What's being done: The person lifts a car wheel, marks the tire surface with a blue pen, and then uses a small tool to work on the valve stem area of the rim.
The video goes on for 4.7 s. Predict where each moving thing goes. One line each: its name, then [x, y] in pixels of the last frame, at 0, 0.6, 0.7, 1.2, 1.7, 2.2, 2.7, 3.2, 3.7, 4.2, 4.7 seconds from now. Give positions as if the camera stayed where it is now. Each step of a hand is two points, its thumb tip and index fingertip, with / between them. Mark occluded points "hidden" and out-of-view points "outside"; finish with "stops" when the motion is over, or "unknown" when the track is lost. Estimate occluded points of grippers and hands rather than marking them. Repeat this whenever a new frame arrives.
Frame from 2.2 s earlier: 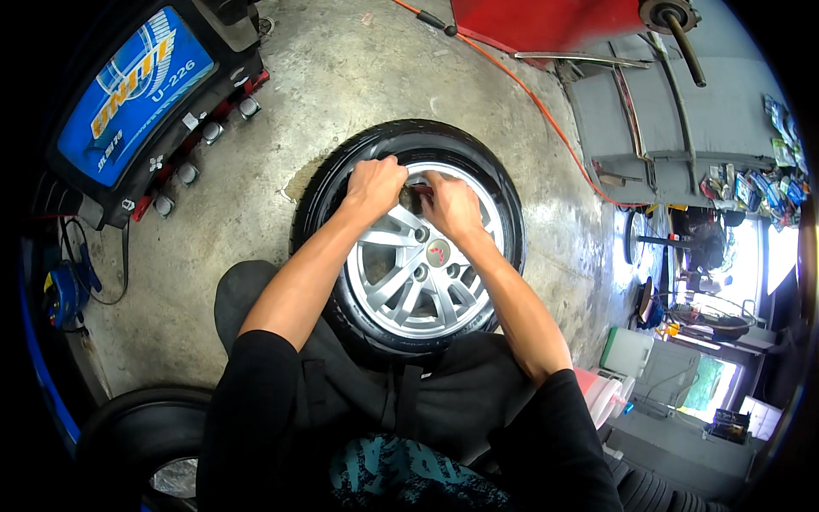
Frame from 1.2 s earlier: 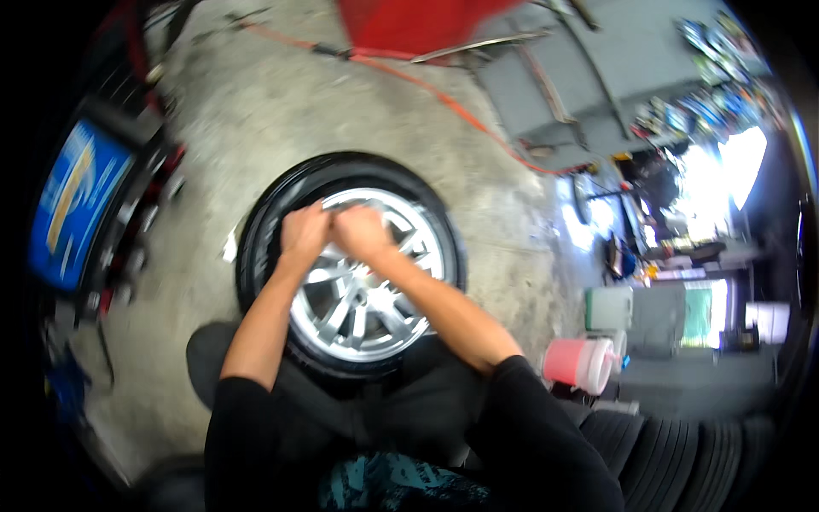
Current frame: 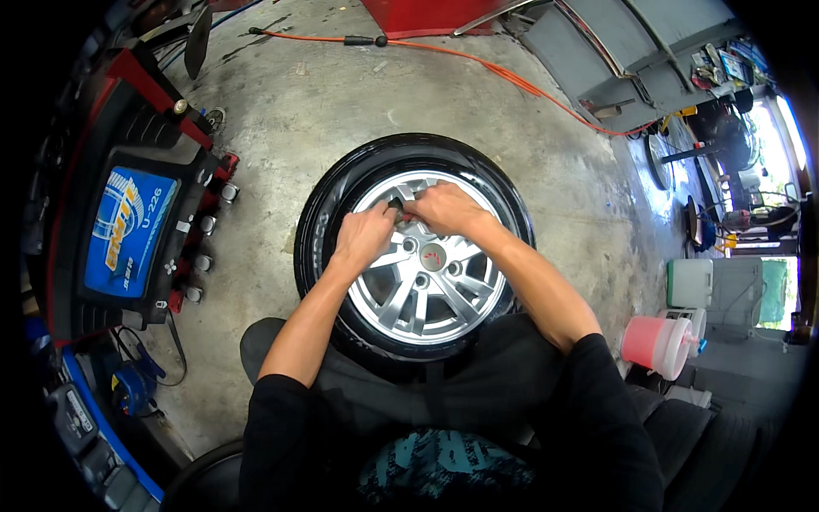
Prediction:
small red-handled valve tool: [408, 214] [447, 275] [470, 299] [637, 422] hidden hidden hidden hidden hidden hidden hidden
left hand: [393, 227]/[386, 222] [422, 293]/[414, 292] [435, 344]/[426, 342] unknown
right hand: [419, 217]/[417, 213] [450, 282]/[441, 271] [474, 302]/[467, 294] [601, 400]/[578, 388] unknown

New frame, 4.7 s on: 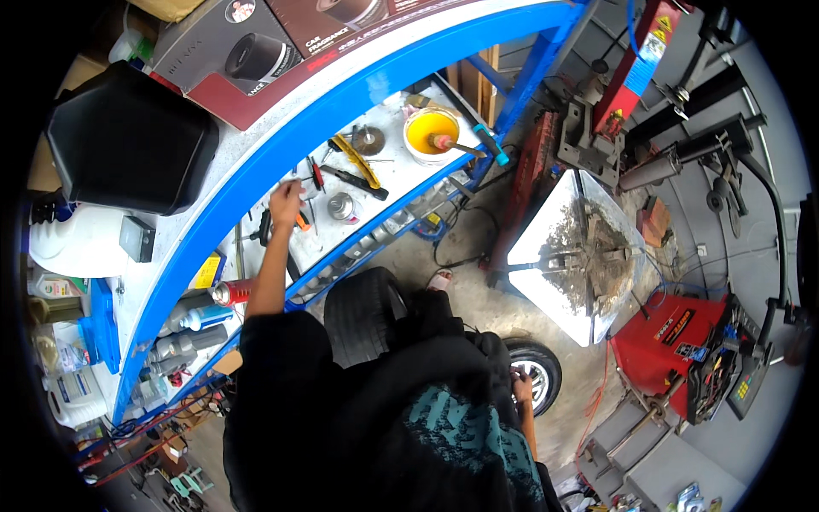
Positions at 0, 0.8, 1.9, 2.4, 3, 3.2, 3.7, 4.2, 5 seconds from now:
left hand: [302, 182]/[303, 183] [452, 380]/[449, 367] [504, 398]/[500, 399] [439, 438]/[437, 438] [440, 437]/[441, 438] [438, 453]/[437, 455] [471, 417]/[466, 419] [528, 419]/[522, 416] [506, 421]/[501, 418]
right hand: [512, 372]/[511, 368] [493, 427]/[490, 425] [519, 464]/[516, 461] [528, 447]/[526, 440] [540, 439]/[539, 432] [545, 441]/[545, 435] [536, 456]/[534, 452] [527, 476]/[524, 473] [531, 488]/[528, 486]

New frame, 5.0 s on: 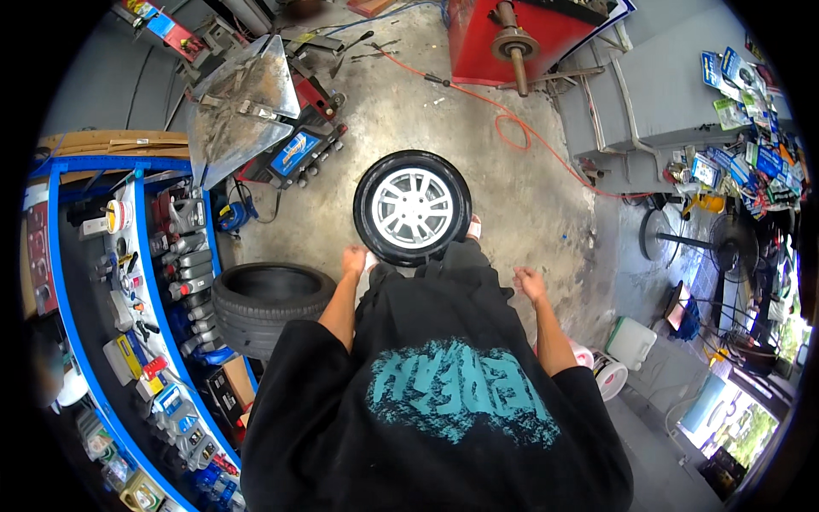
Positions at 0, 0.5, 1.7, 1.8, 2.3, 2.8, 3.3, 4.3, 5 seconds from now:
car wheel with silver alloy rim: [412, 207] [412, 207] [412, 207] [412, 207] [412, 207] [407, 206] [407, 203] [379, 158] [375, 113]
left hand: [365, 246]/[366, 249] [369, 277]/[368, 279] [365, 277]/[367, 281] [366, 280]/[369, 284] [393, 239]/[389, 238] [400, 230]/[393, 227] [399, 231]/[393, 229] [371, 129]/[363, 116] [356, 117]/[343, 124]
right hand: [514, 268]/[511, 270] [485, 259]/[485, 259] [487, 250]/[488, 250] [487, 242]/[488, 241] [443, 224]/[441, 215] [430, 218]/[433, 211] [430, 218]/[434, 213] [412, 162]/[416, 171] [404, 117]/[409, 130]

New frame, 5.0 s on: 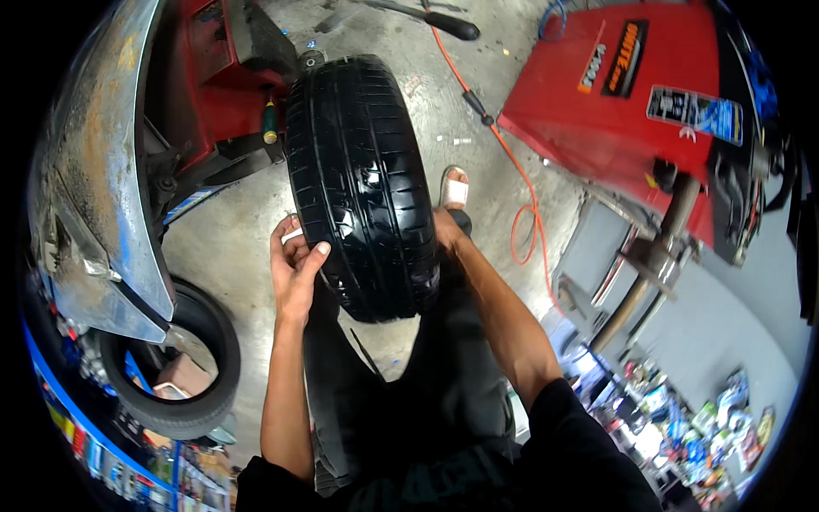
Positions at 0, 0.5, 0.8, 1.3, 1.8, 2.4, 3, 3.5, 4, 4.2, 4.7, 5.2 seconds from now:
car wheel with silver alloy rim: [362, 188] [371, 188] [368, 201] [368, 227] [397, 224] [365, 185] [339, 175] [374, 140] [382, 104] [397, 88] [374, 79] [357, 94]
bead breaker lever with black grip: [448, 24] [448, 24] [448, 24] [448, 24] [448, 24] [448, 24] [448, 24] [448, 24] outside outside hidden hidden
left hand: [322, 245]/[290, 221] [342, 253]/[305, 222] [345, 293]/[307, 257] [314, 313]/[312, 272] [356, 230]/[366, 231] [323, 239]/[324, 217] [233, 297]/[259, 253] [443, 227]/[388, 170] [443, 208]/[393, 149] [441, 159]/[398, 88] [379, 22]/outside outside
right hand: [408, 207]/[404, 221] [425, 216]/[410, 223] [431, 218]/[423, 220] [432, 233]/[419, 234] [435, 231]/[427, 234] [424, 196]/[417, 198] [390, 200]/[395, 184] [415, 172]/[415, 158] outside outside outside outside

